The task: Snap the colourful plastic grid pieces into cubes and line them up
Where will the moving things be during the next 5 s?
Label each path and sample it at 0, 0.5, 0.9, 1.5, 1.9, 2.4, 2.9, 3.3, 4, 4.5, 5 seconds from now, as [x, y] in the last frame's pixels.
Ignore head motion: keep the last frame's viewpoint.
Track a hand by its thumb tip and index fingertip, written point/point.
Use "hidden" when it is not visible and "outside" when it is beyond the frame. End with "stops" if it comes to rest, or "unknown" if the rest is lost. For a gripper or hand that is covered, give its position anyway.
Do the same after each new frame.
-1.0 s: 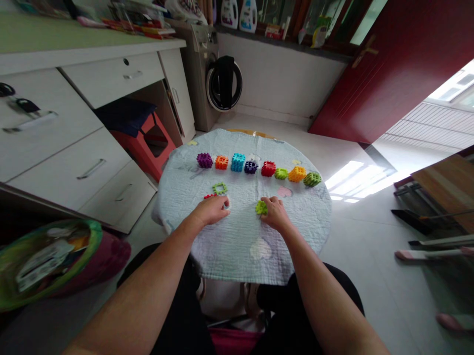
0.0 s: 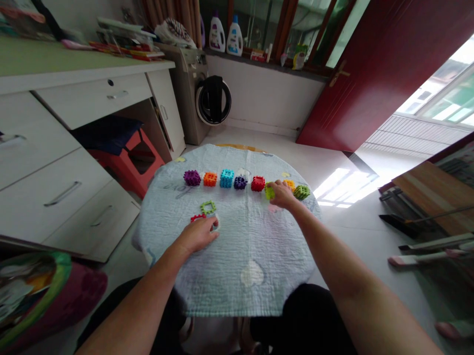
olive green square frame piece: [209, 208] [209, 208] [209, 208] [209, 208] [210, 211] [274, 215] [305, 189] stops
red square frame piece: [198, 218] [198, 218] [198, 218] [198, 218] [198, 218] [198, 218] [198, 218] [198, 218] [202, 223] [220, 231] [228, 243]
left hand: [216, 234]/[217, 229] [214, 232]/[215, 227] [213, 231]/[214, 226] [204, 244]/[205, 245] [201, 242]/[201, 242] [208, 238]/[209, 235] [212, 236]/[210, 235] [212, 236]/[210, 235] [198, 229]/[199, 222] [216, 232]/[221, 230] [235, 235]/[234, 224]
right hand: [271, 202]/[267, 188] [274, 191]/[268, 181] [277, 191]/[269, 177] [228, 220]/[220, 213] [213, 217]/[208, 207] [277, 223]/[270, 210] [309, 196]/[304, 185] [306, 195]/[301, 183] [246, 247]/[238, 233] [231, 255]/[227, 228] [225, 248]/[221, 234]

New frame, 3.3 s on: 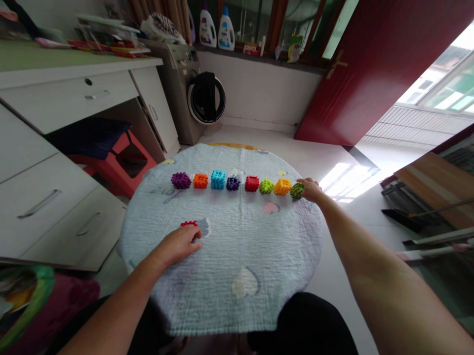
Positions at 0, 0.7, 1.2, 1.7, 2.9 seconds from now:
red square frame piece: [189, 225] [191, 229] [210, 237] [218, 250] [252, 178]
left hand: [199, 244]/[198, 242] [186, 237]/[186, 228] [204, 239]/[210, 236] [224, 242]/[223, 230] [219, 243]/[223, 235]
right hand: [302, 194]/[297, 181] [235, 256]/[227, 240] [220, 264]/[216, 234] [213, 257]/[208, 241] [251, 186]/[250, 175]

